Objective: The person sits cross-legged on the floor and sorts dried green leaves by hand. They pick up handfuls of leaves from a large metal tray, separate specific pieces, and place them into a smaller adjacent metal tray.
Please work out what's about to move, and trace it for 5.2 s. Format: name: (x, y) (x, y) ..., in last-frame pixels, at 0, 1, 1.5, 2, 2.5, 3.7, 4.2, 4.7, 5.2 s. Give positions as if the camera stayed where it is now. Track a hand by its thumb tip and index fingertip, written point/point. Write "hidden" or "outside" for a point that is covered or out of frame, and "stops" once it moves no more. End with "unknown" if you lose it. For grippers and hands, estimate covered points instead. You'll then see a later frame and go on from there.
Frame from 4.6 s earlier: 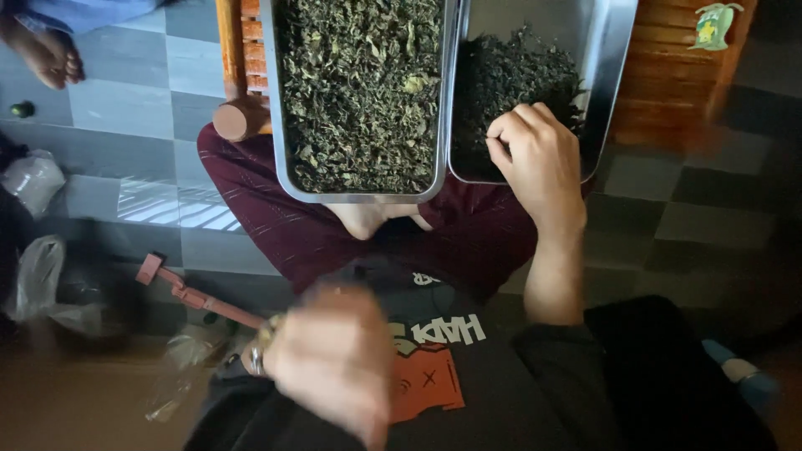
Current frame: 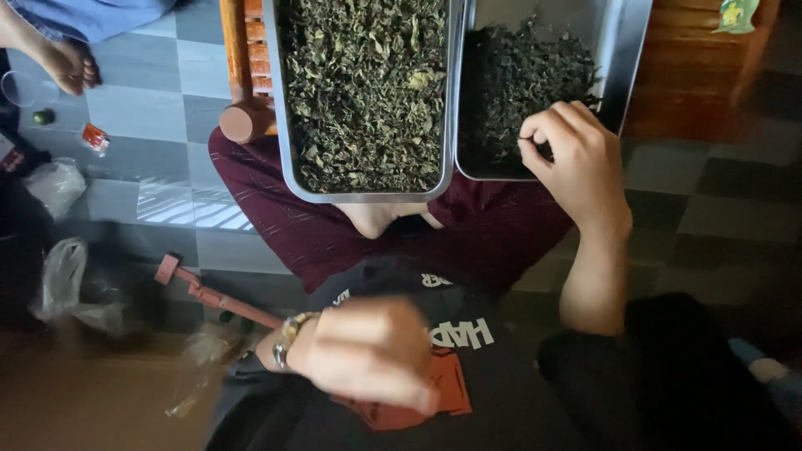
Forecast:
left hand: (414, 404)/(422, 393) (396, 296)/(403, 277) (394, 247)/(388, 228) (400, 199)/(389, 199) (399, 202)/(388, 204) stops
right hand: (532, 129)/(534, 146) (510, 139)/(509, 142) (505, 139)/(507, 141) (506, 141)/(510, 134) (496, 136)/(499, 135) (499, 138)/(498, 149) (392, 137)/(391, 142) (435, 101)/(434, 84) (427, 91)/(434, 87)

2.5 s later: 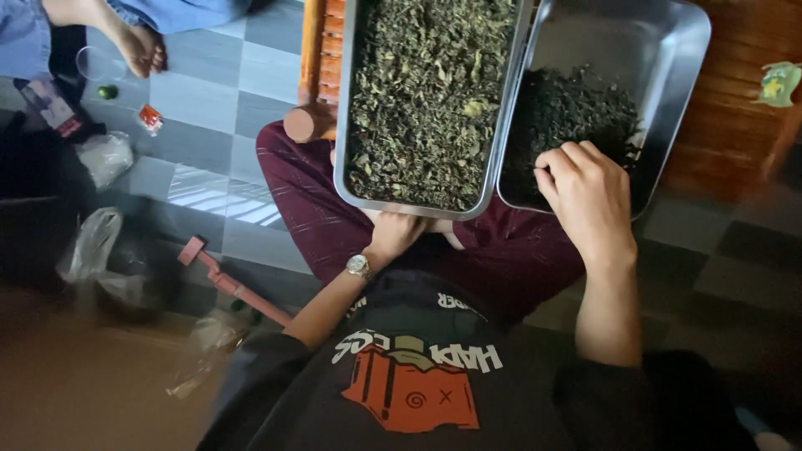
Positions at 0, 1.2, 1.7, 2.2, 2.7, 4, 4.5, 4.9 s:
dried leaf piece with stem: hidden hidden hidden (485, 115) (479, 114) (428, 177) (425, 184) (440, 196)
left hand: (426, 219)/(414, 220) (423, 219)/(412, 221) (422, 220)/(415, 218) (423, 221)/(416, 218) (423, 220)/(416, 218) (428, 179)/(423, 166) (419, 183)/(417, 179) (426, 202)/(430, 196)
right hand: (540, 168)/(544, 168) (545, 170)/(543, 180) (449, 155)/(447, 160) (491, 128)/(494, 112) (483, 118)/(491, 115) (436, 176)/(440, 178) (436, 181)/(438, 177) (456, 190)/(456, 194)

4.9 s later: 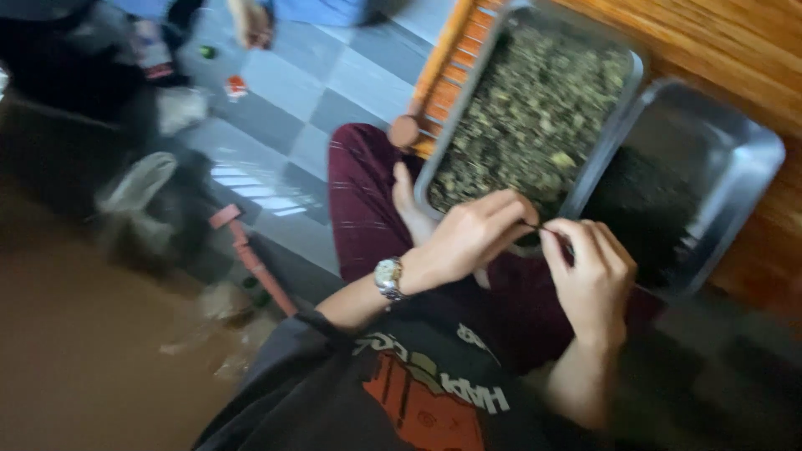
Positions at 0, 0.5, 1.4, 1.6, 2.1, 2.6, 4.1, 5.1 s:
dried leaf piece with stem: (539, 227) (611, 235) hidden hidden hidden hidden hidden hidden
small dried leaf piece: hidden hidden hidden hidden (557, 138) (552, 142) (555, 167) (651, 237)
left hand: (532, 227)/(533, 223) (547, 234)/(538, 232) (495, 213)/(498, 189) (497, 216)/(497, 196) (494, 220)/(498, 199) (494, 222)/(494, 202) (494, 224)/(497, 202) (505, 221)/(503, 213)
right hand: (549, 226)/(550, 229) (634, 242)/(634, 247) (557, 160)/(561, 156) (556, 147)/(559, 138) (548, 142)/(558, 132) (545, 145)/(553, 139) (557, 169)/(559, 163) (657, 241)/(659, 242)

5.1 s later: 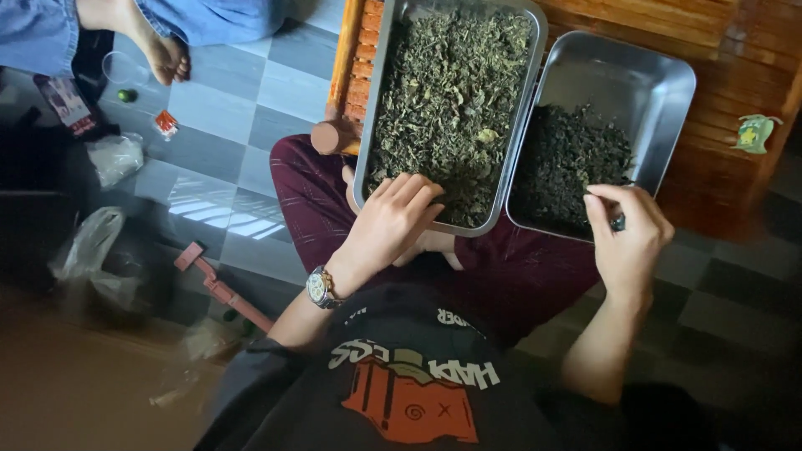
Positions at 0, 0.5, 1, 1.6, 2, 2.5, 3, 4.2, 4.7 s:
small dried leaf piece: hidden hidden hidden (435, 63) (457, 162) (466, 185) (539, 215) hidden hidden
left hand: (440, 204)/(436, 197) (405, 119)/(396, 122) (402, 77)/(432, 51) (438, 73)/(424, 70) (450, 152)/(450, 141) (465, 186)/(465, 178) (532, 214)/(535, 205) (466, 129)/(477, 122) (456, 176)/(453, 174)
right hand: (591, 192)/(592, 192) (559, 203)/(569, 196) (524, 201)/(529, 196) (520, 200)/(525, 198) (452, 171)/(468, 153) (471, 182)/(472, 179) (549, 209)/(550, 213) (552, 203)/(552, 200) (458, 178)/(461, 171)

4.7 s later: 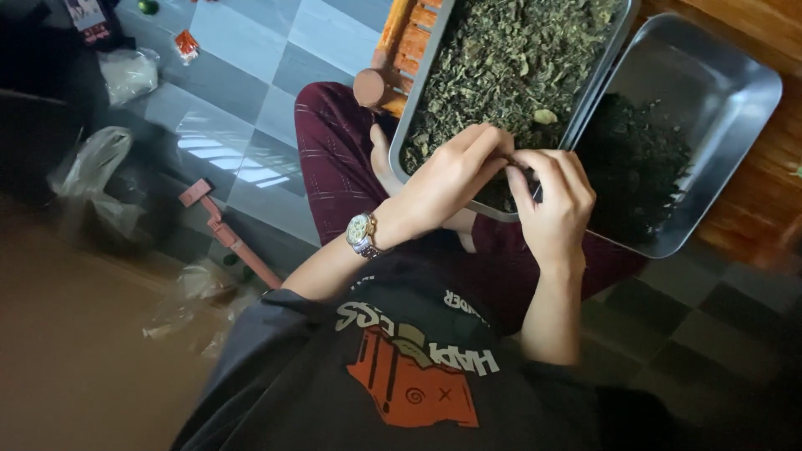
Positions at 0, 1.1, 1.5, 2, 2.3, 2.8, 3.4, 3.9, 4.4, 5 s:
small dried leaf piece: (510, 160) (604, 176) hidden hidden hidden hidden hidden hidden hidden hidden
small dried leaf piece: hidden hidden hidden hidden hidden (518, 135) (504, 157) (500, 159) (510, 171) (587, 181)
left hand: (507, 157)/(507, 155) (514, 169)/(512, 168) (490, 197)/(482, 196) (468, 203)/(457, 198) (465, 202)/(458, 196) (476, 171)/(476, 158) (504, 160)/(505, 151) (503, 160)/(506, 150) (511, 173)/(518, 162) (487, 160)/(489, 155)
right hand: (508, 160)/(514, 153) (615, 177)/(614, 186) (668, 184)/(665, 189) (530, 135)/(539, 130) (527, 133)/(536, 123) (517, 137)/(526, 137) (508, 156)/(510, 156) (508, 156)/(509, 159) (518, 165)/(516, 172) (595, 180)/(594, 185)

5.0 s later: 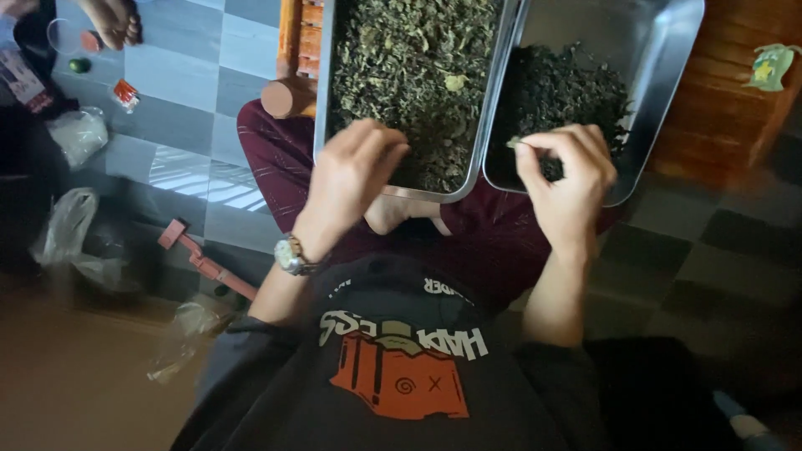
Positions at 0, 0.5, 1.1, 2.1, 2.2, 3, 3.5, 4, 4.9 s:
small dried leaf piece: hidden hidden hidden hidden hidden (431, 153) (524, 159) hidden hidden
left hand: (407, 144)/(405, 139) (412, 143)/(408, 142) (438, 120)/(440, 116) (457, 116)/(462, 121) (462, 115)/(463, 121) (426, 148)/(429, 147) (442, 184)/(437, 181) (407, 197)/(410, 189) (379, 208)/(381, 198)
right hand: (520, 140)/(520, 146) (498, 121)/(505, 123) (519, 145)/(522, 151) (552, 170)/(555, 171) (551, 170)/(554, 171) (432, 157)/(438, 148) (526, 156)/(530, 157) (485, 119)/(491, 114) (376, 122)/(378, 106)

